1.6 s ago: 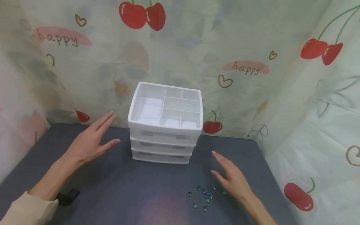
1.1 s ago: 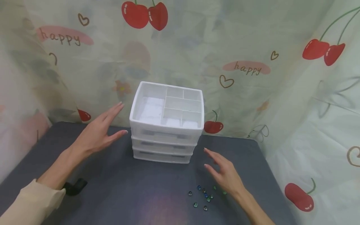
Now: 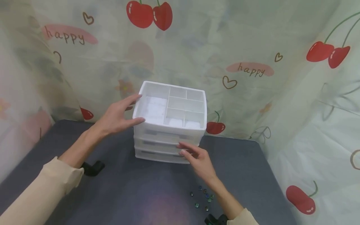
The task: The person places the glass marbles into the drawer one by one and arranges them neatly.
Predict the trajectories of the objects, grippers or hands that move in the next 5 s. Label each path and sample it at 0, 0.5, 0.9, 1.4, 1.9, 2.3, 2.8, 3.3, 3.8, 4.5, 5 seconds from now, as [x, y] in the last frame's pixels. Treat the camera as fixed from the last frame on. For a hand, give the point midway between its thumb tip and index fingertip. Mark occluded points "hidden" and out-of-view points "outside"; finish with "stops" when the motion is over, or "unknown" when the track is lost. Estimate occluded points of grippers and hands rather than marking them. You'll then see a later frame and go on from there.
clear plastic drawer: [168, 133] [168, 133] [168, 133] [168, 133] [168, 134] [168, 136] [168, 139] [169, 141] [168, 143] [166, 148] [166, 151]
right hand: [181, 146] [174, 140] [170, 138] [166, 136] [167, 137] [167, 141] [167, 144] [167, 148] [166, 151] [164, 159] [163, 164]

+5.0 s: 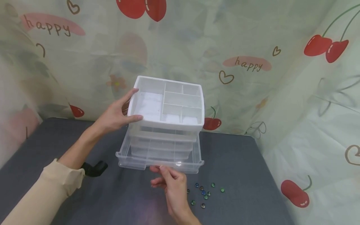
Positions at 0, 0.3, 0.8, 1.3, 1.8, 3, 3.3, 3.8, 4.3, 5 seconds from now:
right hand: [158, 163] [158, 166] [159, 168] [163, 177] [177, 183] [209, 182] [214, 180] [221, 179] [223, 182] [220, 185]

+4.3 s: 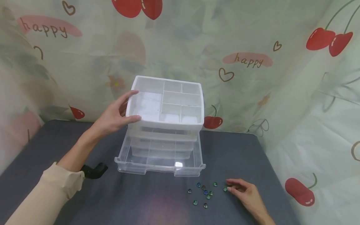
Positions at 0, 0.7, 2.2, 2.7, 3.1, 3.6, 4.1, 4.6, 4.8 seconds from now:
green glass marble: [225, 189] [225, 189] [225, 181] [226, 175] [222, 169] [219, 157] [210, 146] [202, 140] [199, 139]
right hand: [225, 181] [222, 184] [223, 175] [223, 170] [221, 165] [218, 154] [210, 146] [204, 139] [200, 137]

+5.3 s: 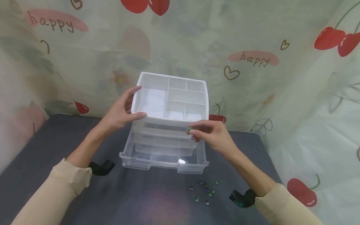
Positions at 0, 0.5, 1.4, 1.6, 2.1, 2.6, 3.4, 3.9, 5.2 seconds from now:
green glass marble: [188, 131] [171, 128] [157, 139] [156, 142] [154, 144] hidden hidden hidden hidden
right hand: [190, 130] [172, 128] [156, 139] [156, 142] [155, 143] [156, 141] [174, 134] [190, 136] [213, 157]

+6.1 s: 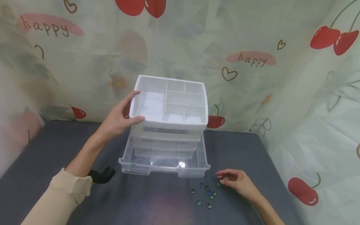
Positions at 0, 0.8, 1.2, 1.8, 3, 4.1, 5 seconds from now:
green glass marble: [218, 184] [218, 184] [219, 183] [218, 177] [219, 156] [206, 140] [179, 132]
right hand: [217, 176] [214, 181] [215, 179] [216, 174] [217, 154] [206, 140] [181, 134]

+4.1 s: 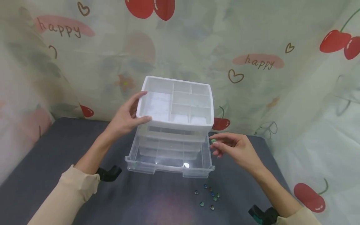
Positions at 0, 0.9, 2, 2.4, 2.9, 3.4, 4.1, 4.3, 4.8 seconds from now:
green glass marble: [213, 141] [188, 132] [162, 141] [163, 145] [162, 155] [162, 155] hidden hidden hidden
right hand: [212, 142] [187, 135] [165, 143] [164, 146] [165, 146] [166, 144] [186, 137] [191, 137] [205, 141]

